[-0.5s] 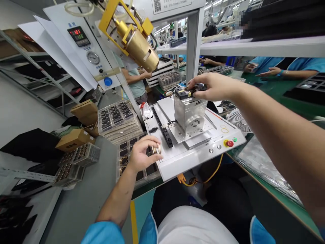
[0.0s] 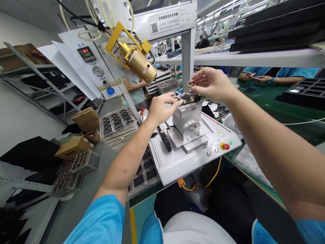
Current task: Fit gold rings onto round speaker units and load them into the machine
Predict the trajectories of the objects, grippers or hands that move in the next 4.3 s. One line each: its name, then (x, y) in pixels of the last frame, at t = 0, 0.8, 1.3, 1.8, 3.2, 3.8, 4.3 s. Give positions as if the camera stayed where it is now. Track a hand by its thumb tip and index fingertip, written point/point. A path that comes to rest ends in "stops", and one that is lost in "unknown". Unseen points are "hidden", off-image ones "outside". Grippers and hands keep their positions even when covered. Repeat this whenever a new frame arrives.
gold ring: (191, 85) (235, 154) (232, 156) (208, 189) (200, 197) (198, 196) (191, 194)
gold ring: (177, 99) (189, 96) (195, 95) (195, 95) hidden hidden hidden
round black speaker unit: hidden (296, 191) (296, 191) (296, 191) (209, 181) (203, 176) (197, 173)
left hand: (180, 103)/(179, 107) (197, 114)/(190, 100) (198, 183)/(198, 179) (209, 192)/(207, 180) (199, 204)/(205, 181) (196, 204)/(198, 175) (190, 201)/(192, 173)
right hand: (188, 94)/(190, 84) (229, 156)/(232, 144) (225, 159)/(229, 143) (207, 203)/(207, 175) (214, 179)/(208, 179) (206, 178)/(203, 181) (202, 136)/(209, 137)

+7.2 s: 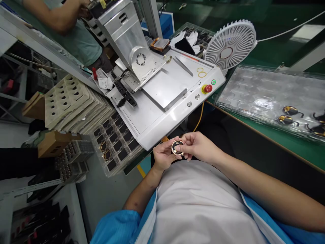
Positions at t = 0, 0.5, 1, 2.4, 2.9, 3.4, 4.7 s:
gold ring: (178, 147) (170, 140) (170, 141) hidden hidden hidden hidden
gold ring: hidden hidden hidden (127, 1) (127, 1) (127, 1) (227, 64)
gold ring: (107, 155) (107, 155) (107, 155) (107, 155) (104, 158) (119, 143) outside
round black speaker unit: (178, 147) (171, 140) (170, 141) hidden hidden hidden hidden
left hand: (182, 157)/(173, 139) (173, 148)/(166, 134) (179, 150)/(168, 132) (157, 150)/(154, 150) (113, 160)/(109, 163) (126, 152)/(120, 155) (139, 23)/(133, 9)
right hand: (171, 150)/(183, 148) (166, 133)/(177, 131) (176, 100)/(186, 103) unknown

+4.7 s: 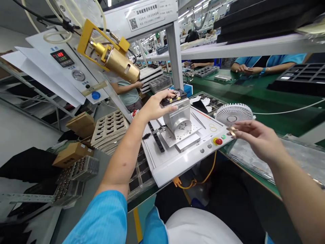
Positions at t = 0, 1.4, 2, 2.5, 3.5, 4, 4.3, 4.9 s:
gold ring: (232, 131) (226, 151) (201, 185) (198, 187) (200, 202) (194, 197) (186, 191) (200, 196)
round black speaker unit: (313, 193) (313, 193) (313, 193) (312, 190) (205, 178) (198, 178) (190, 170) (193, 167)
left hand: (179, 108)/(176, 99) (183, 172)/(183, 161) (203, 191)/(200, 176) (200, 192)/(198, 180) (201, 217)/(202, 180) (192, 205)/(197, 178) (186, 197)/(188, 170) (207, 210)/(196, 174)
right hand: (232, 131)/(233, 125) (219, 156)/(219, 143) (215, 189)/(213, 171) (315, 182)/(314, 183) (205, 177)/(201, 171) (201, 178)/(202, 183) (196, 135)/(203, 138) (190, 172)/(188, 171)

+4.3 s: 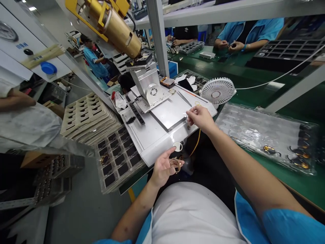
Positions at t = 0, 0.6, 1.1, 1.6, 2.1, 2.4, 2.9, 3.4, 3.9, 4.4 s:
gold ring: (175, 166) (187, 168) (185, 173) (175, 162) (177, 164) (177, 163) (176, 162) (176, 161) (173, 159) (174, 156)
round black speaker unit: (178, 146) (180, 143) (185, 149) (186, 154) (179, 163) (179, 162) (178, 161) (177, 160) (174, 159) (173, 156)
left hand: (175, 171)/(175, 148) (193, 178)/(183, 150) (192, 185)/(186, 162) (179, 171)/(173, 155) (181, 175)/(174, 156) (180, 174)/(173, 156) (180, 172)/(171, 155) (179, 169)/(172, 155) (180, 168)/(171, 149) (180, 163)/(168, 144)
right hand: (183, 113)/(189, 115) (177, 148)/(176, 148) (181, 152)/(183, 150) (182, 154)/(188, 156) (177, 164)/(184, 158) (176, 164)/(181, 157) (172, 162)/(180, 158) (171, 160)/(180, 162) (184, 113)/(189, 115) (174, 159)/(182, 161)

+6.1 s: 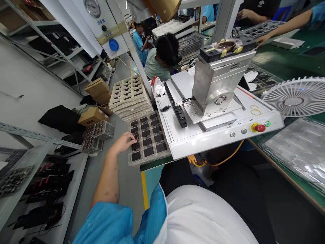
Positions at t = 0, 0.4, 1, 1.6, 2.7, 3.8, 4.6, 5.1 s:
gold ring: (227, 45) (227, 45) (230, 17) (298, 116) (220, 165) (224, 180) (210, 182) (199, 165)
gold ring: (135, 136) (144, 130) (173, 97) (217, 48) (208, 32) hidden hidden hidden
round black speaker unit: outside outside outside outside outside (304, 177) (227, 170) (210, 154)
left hand: (139, 139)/(134, 142) (148, 130)/(144, 135) (199, 76)/(198, 66) (234, 74)/(229, 48) (221, 170)/(218, 156) (226, 187)/(227, 169) (209, 191)/(216, 165) (199, 169)/(204, 153)

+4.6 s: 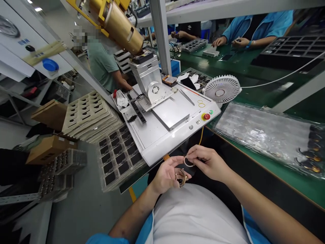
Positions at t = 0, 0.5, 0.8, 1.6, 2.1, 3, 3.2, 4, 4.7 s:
gold ring: (180, 178) (170, 166) (173, 174) (188, 175) (179, 167) (179, 168) (179, 167) (172, 157) (175, 158)
round black speaker unit: (189, 161) (175, 152) (169, 152) (188, 151) (190, 154) (181, 167) (180, 166) (173, 157) (175, 158)
left hand: (179, 187)/(184, 160) (168, 169)/(174, 152) (177, 185)/(169, 154) (196, 190)/(190, 160) (184, 180)/(176, 157) (183, 180)/(175, 158) (182, 178)/(174, 158) (176, 166)/(171, 151) (182, 167)/(171, 147)
right hand: (190, 157)/(186, 161) (184, 116)/(189, 117) (184, 122)/(192, 123) (185, 154)/(186, 153) (187, 154)/(191, 156) (178, 168)/(185, 161) (175, 167)/(185, 160) (179, 127)/(187, 131) (173, 159)/(182, 161)

